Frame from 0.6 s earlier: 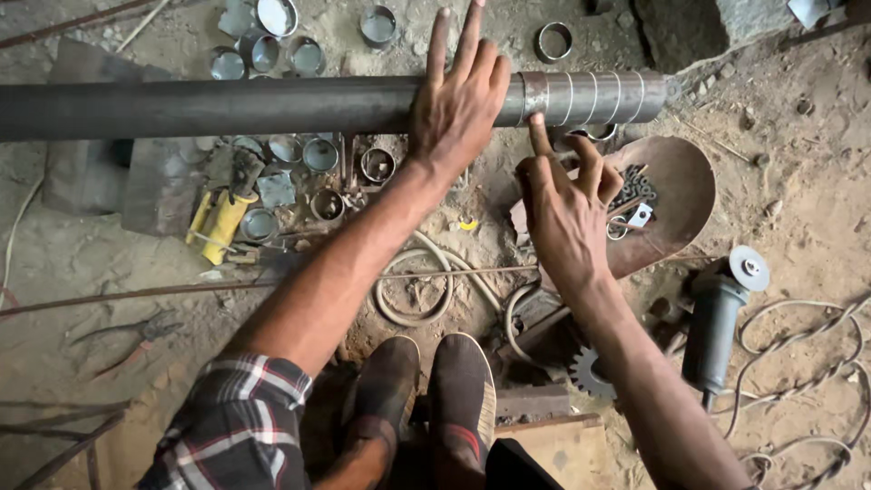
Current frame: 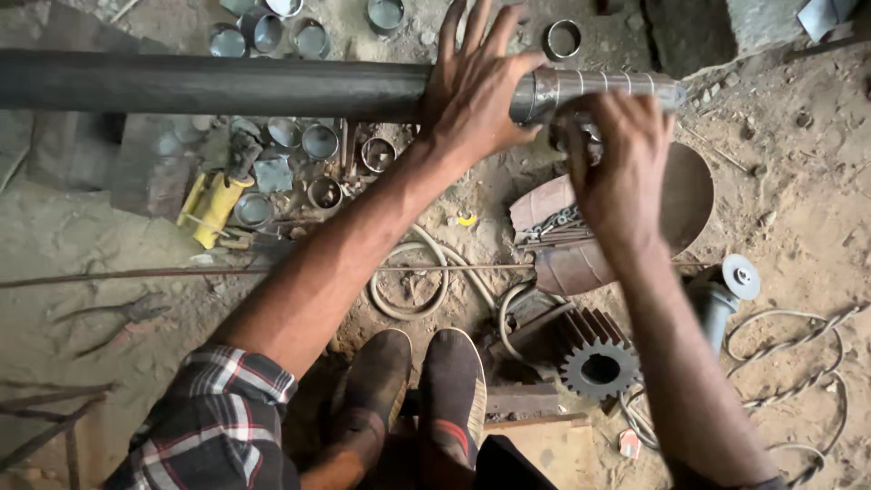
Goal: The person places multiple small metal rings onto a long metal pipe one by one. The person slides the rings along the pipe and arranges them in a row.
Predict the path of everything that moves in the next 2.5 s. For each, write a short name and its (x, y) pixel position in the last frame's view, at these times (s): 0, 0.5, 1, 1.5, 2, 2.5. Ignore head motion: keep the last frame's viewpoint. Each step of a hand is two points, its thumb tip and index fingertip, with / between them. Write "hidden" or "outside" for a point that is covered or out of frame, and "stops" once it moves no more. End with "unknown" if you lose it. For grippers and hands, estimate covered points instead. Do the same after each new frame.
small metal ring: (574, 136) (552, 53) (549, 54) (551, 76) (557, 135) (545, 156)
left hand: (536, 135)/(536, 62) (534, 135)/(514, 51) (530, 138)/(513, 46) (541, 133)/(533, 46) (546, 112)/(536, 33) (493, 87)/(489, 61)
right hand: (567, 110)/(565, 114) (554, 44)/(545, 44) (551, 50)/(543, 41) (557, 69)/(550, 70) (555, 123)/(562, 68) (555, 153)/(557, 98)

